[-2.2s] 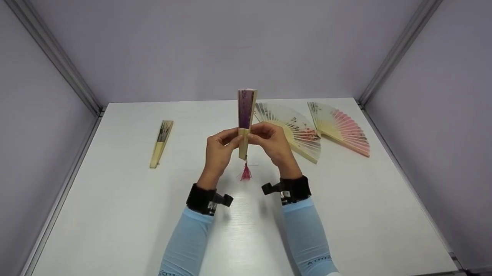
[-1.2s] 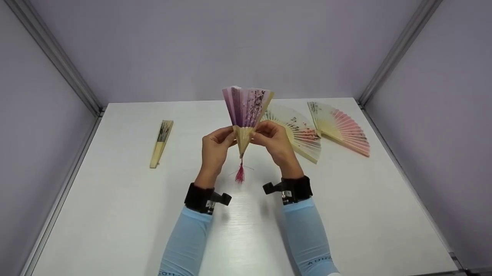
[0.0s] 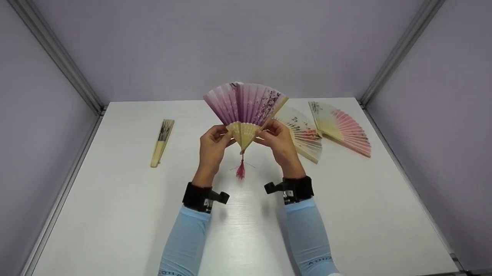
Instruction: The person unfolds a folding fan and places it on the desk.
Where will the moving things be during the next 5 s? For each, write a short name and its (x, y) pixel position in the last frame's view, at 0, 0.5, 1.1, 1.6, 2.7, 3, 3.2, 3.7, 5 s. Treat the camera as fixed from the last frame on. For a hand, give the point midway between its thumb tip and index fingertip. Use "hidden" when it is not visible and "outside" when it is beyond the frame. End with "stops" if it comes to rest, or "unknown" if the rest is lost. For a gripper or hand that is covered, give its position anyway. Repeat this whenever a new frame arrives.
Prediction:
purple folding fan with tassel: (244, 115) (244, 111) (235, 101) (234, 98) (217, 99) (222, 114) (225, 122) (232, 127) (232, 129)
left hand: (234, 129) (230, 129) (215, 123) (212, 121) (205, 117) (207, 120) (210, 124) (214, 129) (213, 127)
right hand: (258, 128) (260, 124) (261, 121) (262, 120) (264, 130) (252, 152) (250, 159) (255, 162) (267, 149)

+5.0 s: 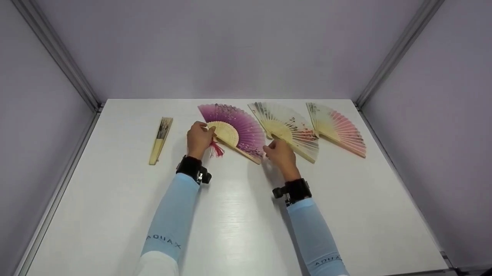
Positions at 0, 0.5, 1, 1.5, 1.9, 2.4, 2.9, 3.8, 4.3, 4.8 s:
white folding fan with birds and blossoms: (161, 140) (161, 140) (161, 140) (160, 140) (167, 151) (187, 177) (204, 176) (245, 142) (255, 131) (254, 131)
left hand: (212, 126) (212, 130) (166, 134) (162, 143) (167, 156) (187, 174) (205, 176) (247, 143) (253, 141) (253, 139)
right hand: (266, 148) (247, 127) (197, 131) (170, 138) (169, 151) (186, 173) (205, 165) (247, 140) (256, 132) (254, 139)

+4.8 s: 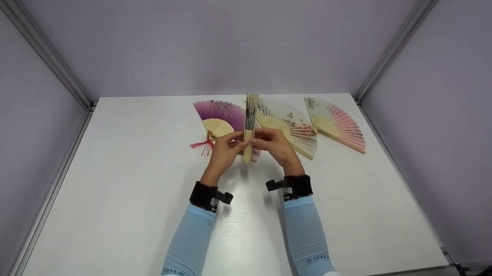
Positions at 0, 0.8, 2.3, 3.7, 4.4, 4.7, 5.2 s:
white folding fan with birds and blossoms: (250, 128) (247, 124) (240, 109) (233, 97) (233, 95) (215, 92) (165, 96)
left hand: (249, 136) (245, 135) (228, 129) (226, 125) (227, 123) (208, 117) (149, 107)
right hand: (250, 136) (248, 135) (257, 128) (257, 124) (257, 120) (262, 117) (203, 145)

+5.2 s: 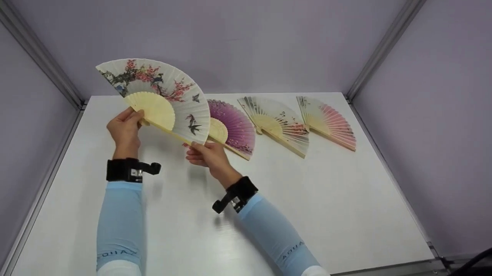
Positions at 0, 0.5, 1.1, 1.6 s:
white folding fan with birds and blossoms: (158, 97) (150, 115) (152, 128) (152, 129)
left hand: (143, 108) (131, 121) (127, 133) (127, 133)
right hand: (193, 145) (173, 155) (175, 165) (176, 165)

